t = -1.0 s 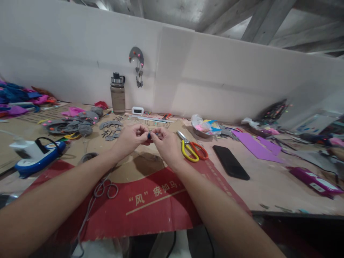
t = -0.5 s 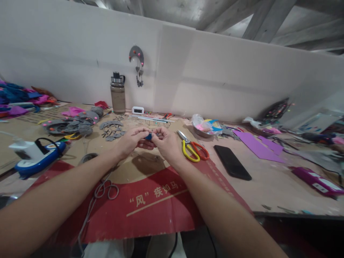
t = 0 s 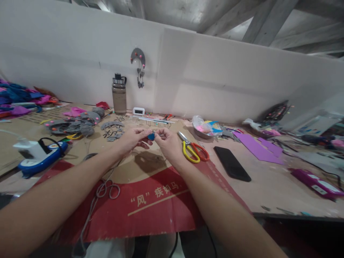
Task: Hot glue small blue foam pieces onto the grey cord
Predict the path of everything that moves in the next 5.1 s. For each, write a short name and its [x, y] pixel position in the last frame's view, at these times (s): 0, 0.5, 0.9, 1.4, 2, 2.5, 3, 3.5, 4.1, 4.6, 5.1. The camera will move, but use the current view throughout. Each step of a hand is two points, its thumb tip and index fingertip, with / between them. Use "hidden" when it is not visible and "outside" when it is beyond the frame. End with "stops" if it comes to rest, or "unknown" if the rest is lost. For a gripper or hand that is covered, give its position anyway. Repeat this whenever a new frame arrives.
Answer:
left hand: [152, 131]/[153, 137] [154, 135]/[154, 137] [153, 134]/[154, 136] [155, 134]/[154, 137] [153, 137]/[155, 137] [151, 137]/[153, 138] [155, 141]/[156, 131] [154, 135]/[153, 138] stops

